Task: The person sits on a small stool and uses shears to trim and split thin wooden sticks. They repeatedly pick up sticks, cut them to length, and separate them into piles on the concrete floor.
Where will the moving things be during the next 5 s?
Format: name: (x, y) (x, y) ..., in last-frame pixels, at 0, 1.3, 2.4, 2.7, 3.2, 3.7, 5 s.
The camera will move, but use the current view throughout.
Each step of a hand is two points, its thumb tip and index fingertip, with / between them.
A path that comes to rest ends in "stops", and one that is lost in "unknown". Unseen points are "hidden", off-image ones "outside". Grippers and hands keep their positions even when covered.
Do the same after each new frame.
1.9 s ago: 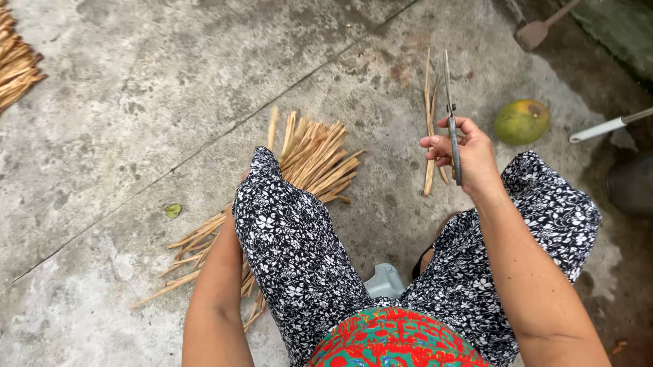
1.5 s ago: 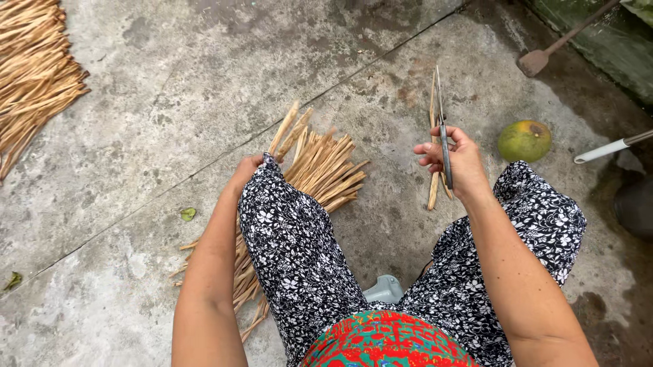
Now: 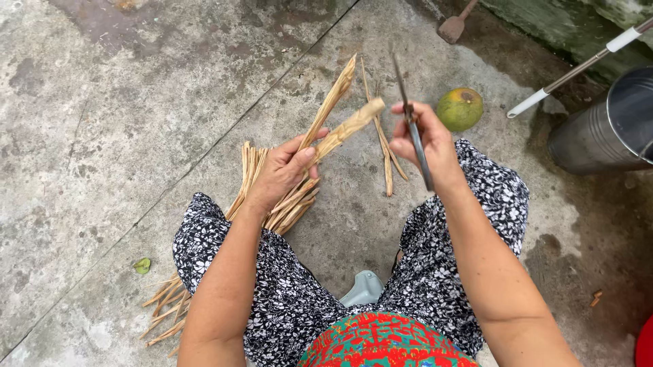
large metal shears: (410, 117) (379, 138) (404, 104) (430, 106) (382, 128) (418, 111) (315, 196)
pair of dried tan stalks: (308, 153) (289, 174) (331, 164) (339, 139) (262, 166) (269, 146) (253, 154)
left hand: (314, 150)/(325, 133) (291, 169)/(310, 165) (321, 173)/(319, 148) (340, 186)/(348, 187) (186, 122)/(198, 111) (276, 147)/(287, 140) (209, 127)/(232, 123)
right hand: (388, 145)/(395, 111) (365, 165)/(372, 141) (374, 130)/(386, 108) (400, 116)/(414, 101) (365, 150)/(368, 135) (399, 128)/(408, 103) (303, 215)/(303, 188)

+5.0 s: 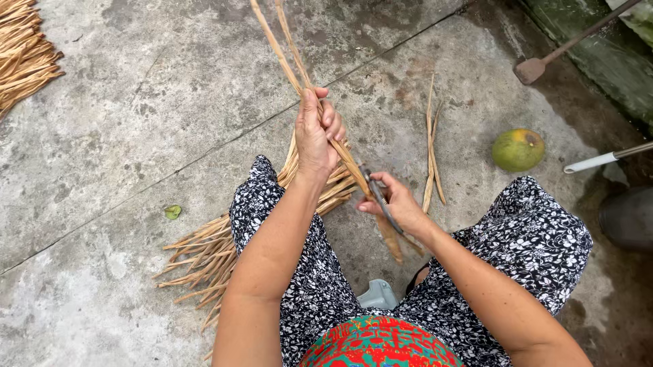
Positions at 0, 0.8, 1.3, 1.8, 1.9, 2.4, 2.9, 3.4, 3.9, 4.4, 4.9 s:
large metal shears: (375, 192) (437, 150) (452, 169) (468, 134) (496, 137) (529, 116) (523, 111) (527, 114) (493, 121) (425, 134) (435, 137)
pair of dried tan stalks: (329, 133) (424, 131) (421, 147) stops
bunch of three thin dried stalks: hidden hidden hidden hidden hidden (287, 171) (288, 169) (286, 172) (294, 150) (345, 166) (342, 160)
left hand: (305, 93)/(326, 95) (311, 115)/(305, 99) (307, 112)/(301, 104) (308, 165)/(303, 158) (296, 175)/(293, 169) (291, 170)/(284, 172) (305, 171)/(295, 164) (297, 174)/(292, 169) (312, 143)/(321, 145) (367, 166)/(382, 168) (372, 148)/(384, 154)
right hand: (359, 207)/(364, 181) (427, 154)/(442, 145) (444, 167)/(452, 164) (465, 109)/(464, 112) (490, 113)/(484, 115) (508, 116)/(516, 112) (502, 115)/(512, 110) (506, 120)/(513, 111) (474, 129)/(481, 109) (424, 161)/(425, 128) (417, 169)/(424, 130)

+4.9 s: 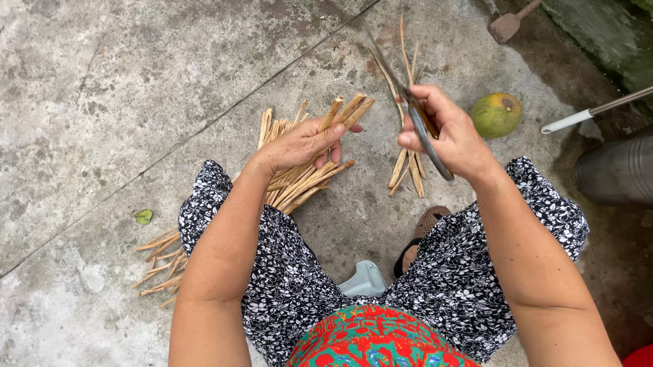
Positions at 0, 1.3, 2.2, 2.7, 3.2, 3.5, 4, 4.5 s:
large metal shears: (412, 106) (378, 133) (393, 117) (389, 116) (388, 97) (431, 70) (373, 138) (413, 107)
bunch of three thin dried stalks: (314, 141) (314, 145) (310, 140) (311, 141) (314, 150) (312, 98) (266, 98) (272, 103)
left hand: (345, 125)/(359, 130) (344, 134)/(349, 113) (340, 131)/(350, 129) (342, 132)/(357, 135) (374, 142)/(366, 129) (376, 136)/(366, 127) (233, 58)/(251, 55) (275, 87)/(297, 90)
right hand: (395, 143)/(399, 99) (372, 175)/(374, 123) (375, 143)/(381, 113) (370, 140)/(378, 101) (365, 122)/(375, 96) (396, 89)/(410, 71) (356, 152)/(358, 142) (391, 122)/(401, 98)

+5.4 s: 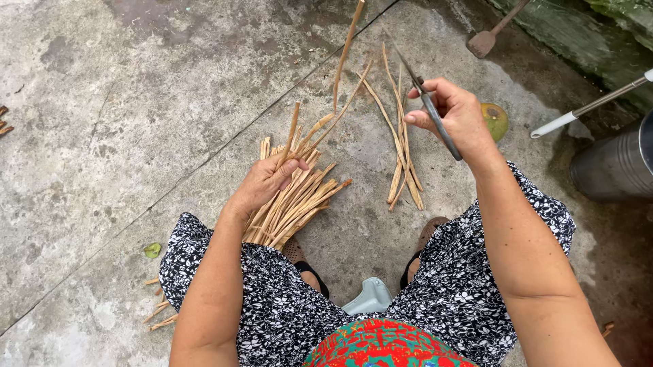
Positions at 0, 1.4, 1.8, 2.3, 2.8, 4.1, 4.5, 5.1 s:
large metal shears: (424, 98) (329, 183) (378, 142) (404, 138) hidden (478, 79) (489, 86) (499, 86)
bunch of three thin dried stalks: (286, 163) (276, 140) (365, 120) (391, 137) (391, 137) hidden hidden hidden
left hand: (296, 162)/(305, 171) (243, 107)/(268, 114) (255, 104)/(257, 93) (244, 92)/(251, 88) (255, 117)/(252, 115) unknown
right hand: (404, 120)/(411, 97) (316, 202)/(316, 182) (359, 145)/(370, 130) (393, 138)/(405, 134) unknown

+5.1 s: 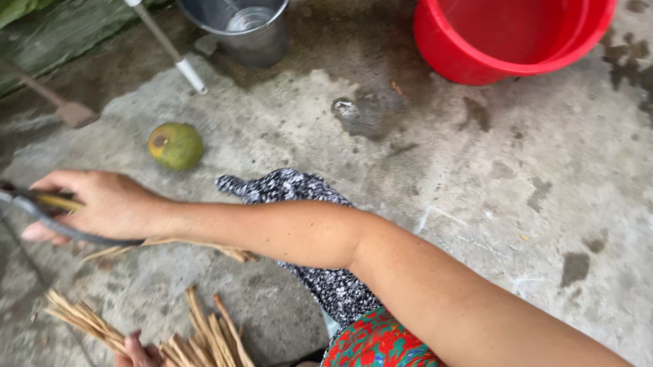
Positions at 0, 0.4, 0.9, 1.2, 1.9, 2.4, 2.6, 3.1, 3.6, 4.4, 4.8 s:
large metal shears: (36, 207) (73, 229) outside outside outside outside outside outside outside outside outside
bunch of thick dried stalks: (117, 342) outside outside outside outside outside outside outside outside outside outside
left hand: (136, 317)/(140, 310) outside/(146, 360) outside outside outside outside outside outside outside outside outside
right hand: (28, 236)/(30, 205) (58, 251)/(44, 226) outside outside outside outside outside outside outside outside outside

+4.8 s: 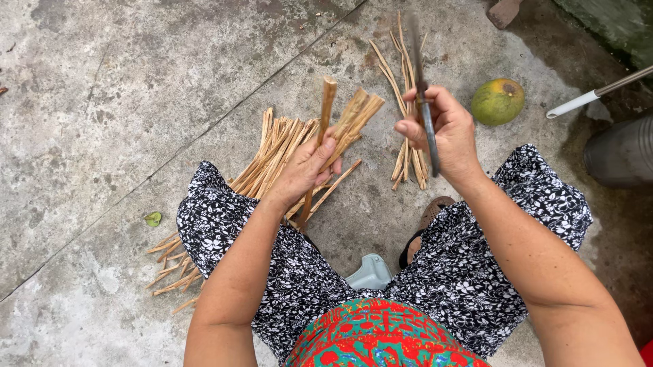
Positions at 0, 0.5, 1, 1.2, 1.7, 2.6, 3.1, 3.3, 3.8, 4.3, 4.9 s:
large metal shears: (423, 104) (431, 86) (437, 86) (428, 85) (367, 119) (426, 78) (419, 104) (412, 97) (414, 104) (451, 76) (402, 101)
bunch of thick dried stalks: (321, 153) (360, 167) (344, 144) (323, 121) (352, 113) (297, 124) (299, 140) (305, 151) (305, 150) (320, 162) (303, 128)
left hand: (334, 140)/(348, 135) (361, 147)/(380, 146) (357, 137)/(365, 128) (327, 110)/(334, 93) (336, 94)/(330, 77) (270, 84)/(287, 80) (304, 134)/(321, 136) (315, 146)/(329, 148) (314, 143)/(326, 147) (332, 165)/(338, 167) (312, 114)/(325, 121)
right hand: (395, 125)/(407, 101) (392, 114)/(411, 85) (405, 103)/(424, 75) (395, 108)/(409, 84) (352, 135)/(362, 111) (405, 87)/(410, 87) (408, 122)/(409, 91) (400, 126)/(399, 94) (403, 132)/(404, 106) (433, 110)/(435, 73) (380, 126)/(384, 104)

